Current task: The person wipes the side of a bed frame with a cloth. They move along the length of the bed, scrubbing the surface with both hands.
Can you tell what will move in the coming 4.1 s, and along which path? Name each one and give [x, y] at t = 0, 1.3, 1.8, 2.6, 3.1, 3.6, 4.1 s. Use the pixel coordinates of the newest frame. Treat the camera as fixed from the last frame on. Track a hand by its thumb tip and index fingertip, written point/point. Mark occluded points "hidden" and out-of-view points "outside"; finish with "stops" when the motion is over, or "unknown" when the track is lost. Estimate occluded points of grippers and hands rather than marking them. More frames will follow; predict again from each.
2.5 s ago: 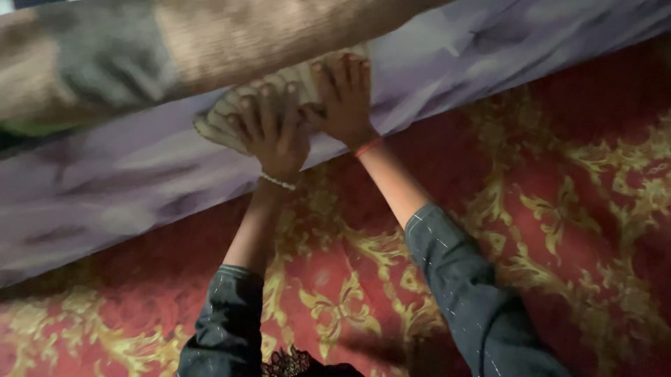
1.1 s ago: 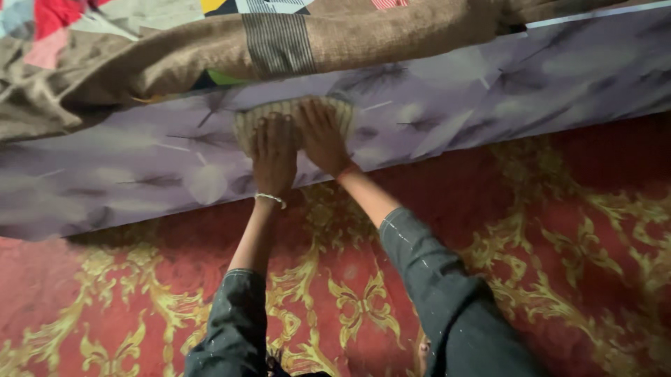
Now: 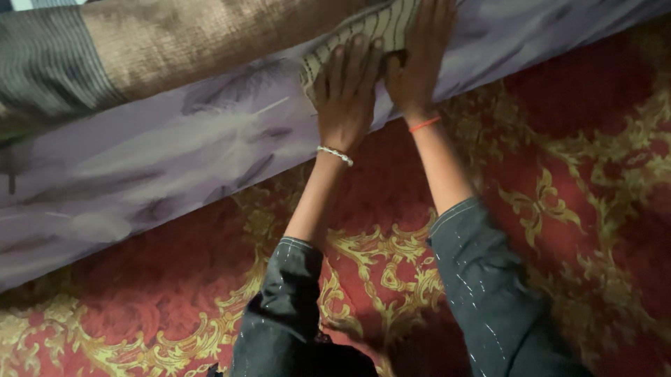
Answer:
beige striped cloth: [367, 44] [329, 54] [407, 35] [372, 80] [232, 93] [243, 83] [346, 41]
left hand: [366, 83]/[373, 46] [329, 76]/[313, 56] [386, 61]/[394, 30] [338, 129]/[352, 94] [233, 120]/[208, 102] [257, 100]/[237, 88] [350, 62]/[351, 34]
right hand: [398, 52]/outside [340, 62]/[368, 18] [407, 41]/outside [379, 88]/[421, 55] [239, 97]/[229, 69] [261, 89]/[266, 48] [363, 37]/outside

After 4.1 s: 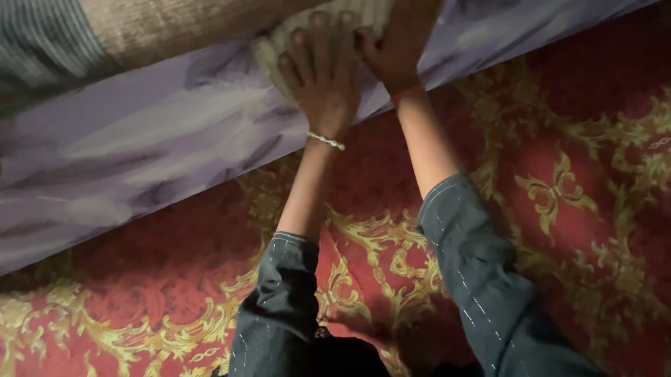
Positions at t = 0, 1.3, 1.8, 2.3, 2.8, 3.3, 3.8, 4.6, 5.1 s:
beige striped cloth: [341, 34] [274, 118] [266, 90] [343, 18] [365, 18] [362, 22] [253, 51] [218, 74] [324, 37]
left hand: [345, 55]/[344, 26] [266, 162]/[262, 123] [273, 120]/[264, 96] [345, 54]/[338, 18] [353, 72]/[355, 34] [323, 96]/[320, 55] [253, 96]/[223, 73] [230, 87]/[200, 71] [330, 72]/[319, 45]
right hand: [359, 29]/outside [275, 126]/[305, 102] [273, 94]/[304, 59] [347, 15]/outside [364, 23]/outside [356, 12]/outside [229, 54]/[238, 21] [214, 70]/[201, 39] [334, 22]/[353, 13]

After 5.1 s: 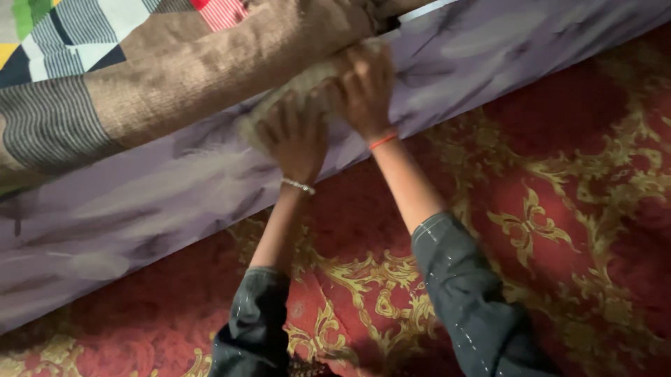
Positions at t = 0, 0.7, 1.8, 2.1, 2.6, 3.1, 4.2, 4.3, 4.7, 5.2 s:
beige striped cloth: [317, 90] [337, 86] [269, 108] [284, 93] [335, 80] [387, 89] [314, 96] [334, 85] [365, 103] [370, 147]
left hand: [323, 119]/[312, 96] [332, 117]/[326, 91] [275, 139]/[257, 114] [290, 119]/[272, 94] [336, 112]/[329, 84] [370, 117]/[384, 93] [319, 113]/[298, 97] [336, 108]/[319, 85] [375, 110]/[383, 81] [361, 138]/[368, 115]
right hand: [325, 79]/[342, 71] [353, 71]/[367, 46] [288, 119]/[292, 89] [305, 102]/[317, 59] [354, 82]/[367, 42] [401, 90]/[427, 64] [329, 98]/[346, 69] [351, 83]/[371, 53] [385, 98]/[409, 76] [388, 148]/[414, 134]

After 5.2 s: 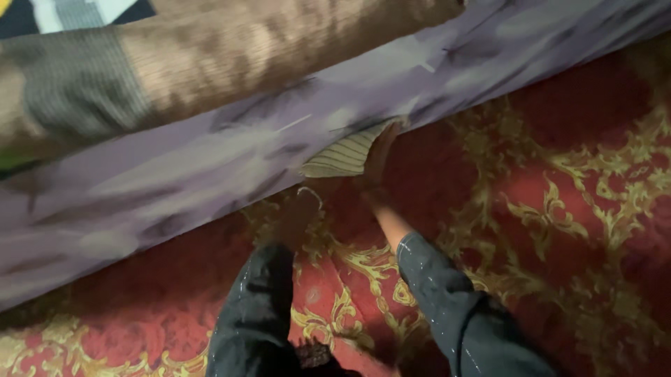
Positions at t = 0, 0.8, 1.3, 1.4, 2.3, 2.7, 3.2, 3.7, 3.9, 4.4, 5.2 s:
beige striped cloth: [351, 151] [185, 130] [295, 87] [306, 86] [371, 105] [376, 138] [303, 158] [252, 119] [253, 114] [384, 74] [314, 107]
left hand: [343, 141]/[350, 117] [190, 157]/[166, 137] [306, 106]/[287, 87] [317, 99]/[299, 81] [374, 127]/[383, 103] [376, 154]/[380, 138] [294, 192]/[291, 183] [254, 141]/[234, 124] [266, 129]/[240, 115] [382, 94]/[374, 76] [309, 131]/[298, 110]
right hand: [369, 152]/[394, 138] [191, 140]/[194, 107] [301, 91]/[322, 54] [316, 83]/[337, 46] [388, 104]/[415, 77] [391, 134]/[402, 121] [306, 163]/[328, 151] [261, 127]/[268, 98] [269, 120]/[274, 92] [390, 75]/[422, 42] [322, 112]/[350, 87]

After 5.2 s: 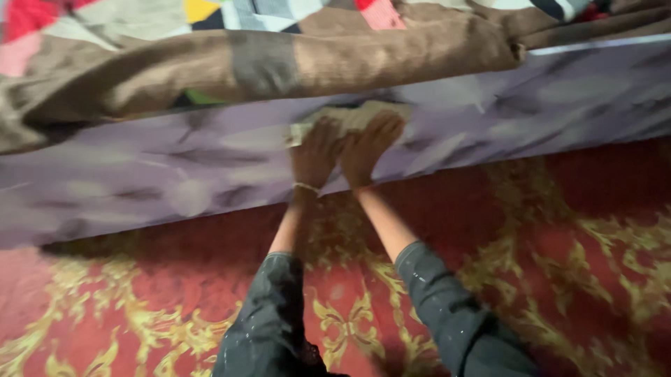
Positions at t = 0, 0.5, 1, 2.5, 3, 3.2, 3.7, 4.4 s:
beige striped cloth: [348, 124] [261, 130] [295, 117] [308, 114] [302, 117] [363, 106] [416, 120] [334, 150]
left hand: [339, 143]/[334, 123] [265, 145]/[234, 126] [305, 119]/[266, 109] [303, 137]/[289, 116] [313, 127]/[296, 108] [363, 123]/[361, 99] [420, 138]/[428, 116] [319, 173]/[322, 155]
right hand: [354, 129]/[384, 112] [274, 143]/[284, 118] [313, 123]/[327, 99] [314, 128]/[311, 103] [318, 121]/[317, 102] [370, 106]/[385, 83] [428, 126]/[454, 106] [338, 157]/[356, 140]

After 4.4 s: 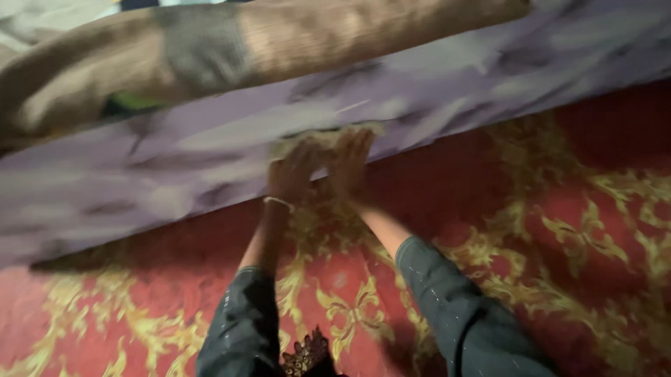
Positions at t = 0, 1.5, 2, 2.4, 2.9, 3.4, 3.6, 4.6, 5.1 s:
beige striped cloth: [325, 142] [368, 103] [223, 134] [192, 156] [321, 130] [293, 135] [284, 138] [189, 195] [276, 165]
left hand: [311, 168]/[313, 149] [359, 126]/[364, 104] [236, 147]/[209, 126] [208, 155]/[169, 144] [337, 130]/[322, 110] [304, 146]/[292, 127] [282, 156]/[274, 136] [205, 197]/[181, 189] [291, 177]/[273, 161]
right hand: [330, 150]/[347, 130] [374, 113]/[387, 88] [241, 148]/[224, 130] [214, 160]/[194, 143] [342, 138]/[337, 118] [310, 144]/[311, 125] [301, 146]/[304, 124] [215, 198]/[188, 187] [300, 175]/[281, 158]

